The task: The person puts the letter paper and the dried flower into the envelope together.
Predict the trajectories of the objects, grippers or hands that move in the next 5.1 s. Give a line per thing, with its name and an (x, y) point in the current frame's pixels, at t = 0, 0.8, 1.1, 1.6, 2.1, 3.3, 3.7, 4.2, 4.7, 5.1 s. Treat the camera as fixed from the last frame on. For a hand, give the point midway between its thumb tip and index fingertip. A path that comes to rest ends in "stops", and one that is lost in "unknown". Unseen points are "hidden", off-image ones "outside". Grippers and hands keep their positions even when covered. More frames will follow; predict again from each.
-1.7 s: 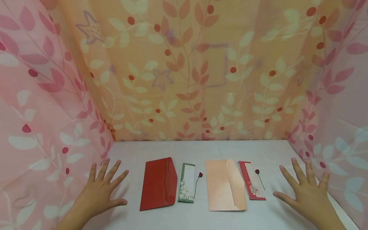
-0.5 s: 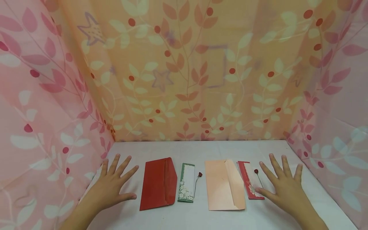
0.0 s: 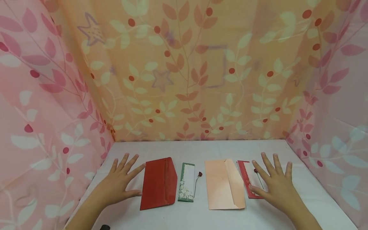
left hand: (143, 180) (157, 179) unknown
right hand: (252, 176) (235, 176) (226, 177) unknown

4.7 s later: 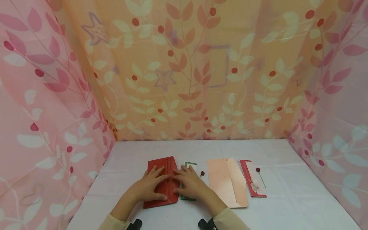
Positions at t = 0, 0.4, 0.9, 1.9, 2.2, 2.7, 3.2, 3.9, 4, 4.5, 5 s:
right hand: (172, 185) (171, 187) (171, 187) (172, 189) (177, 186) (188, 182) (192, 183) (192, 193) (193, 192) (191, 195) (191, 191)

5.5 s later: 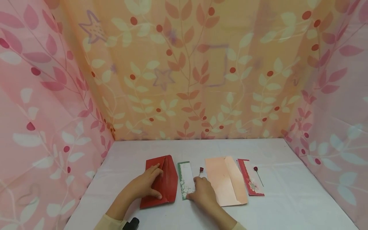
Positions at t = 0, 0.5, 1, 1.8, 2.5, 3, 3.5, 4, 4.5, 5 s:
red envelope: (159, 182) (159, 182) (158, 182) (158, 182) (162, 184) (168, 188) stops
green-bordered folded letter paper: (186, 180) (186, 180) (184, 180) (183, 182) (188, 175) (187, 174) (184, 179) (182, 181) (180, 181) (177, 181)
left hand: (162, 187) (161, 188) (160, 187) (160, 188) (163, 191) (170, 195) (173, 193) stops
right hand: (190, 190) (190, 190) (189, 190) (188, 185) (193, 180) (191, 179) (189, 183) (188, 181) (184, 181) (179, 181)

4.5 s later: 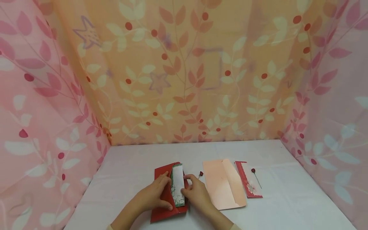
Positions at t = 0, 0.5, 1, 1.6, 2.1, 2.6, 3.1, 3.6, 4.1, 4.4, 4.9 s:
green-bordered folded letter paper: (178, 185) (174, 185) (174, 185) (172, 185) (170, 188) (170, 188) hidden hidden hidden hidden hidden
right hand: (182, 185) (177, 185) (175, 187) (172, 190) (171, 190) (171, 191) (181, 192) (191, 184) (196, 182) stops

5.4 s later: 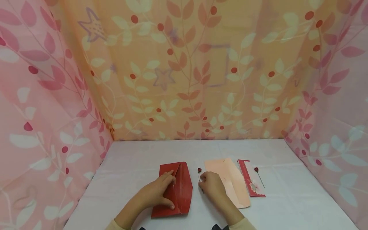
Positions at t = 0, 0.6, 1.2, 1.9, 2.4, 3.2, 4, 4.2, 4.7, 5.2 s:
dried red flower: (200, 178) (199, 179) (199, 173) (192, 175) (184, 177) (177, 179) hidden hidden hidden hidden
right hand: (200, 183) (201, 185) (199, 180) (191, 183) (182, 185) (174, 187) (171, 188) stops

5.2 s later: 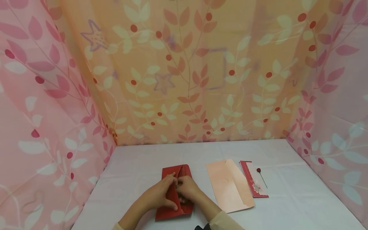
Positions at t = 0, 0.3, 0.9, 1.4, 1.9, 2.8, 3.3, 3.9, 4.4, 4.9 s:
left hand: (177, 198) (177, 198) (179, 198) (181, 200) (183, 196) (214, 193) (228, 190) (236, 190) (234, 193) (231, 192)
right hand: (173, 191) (174, 190) (183, 189) (190, 190) (203, 194) (238, 187) (248, 188) (248, 193) (244, 196) (242, 197)

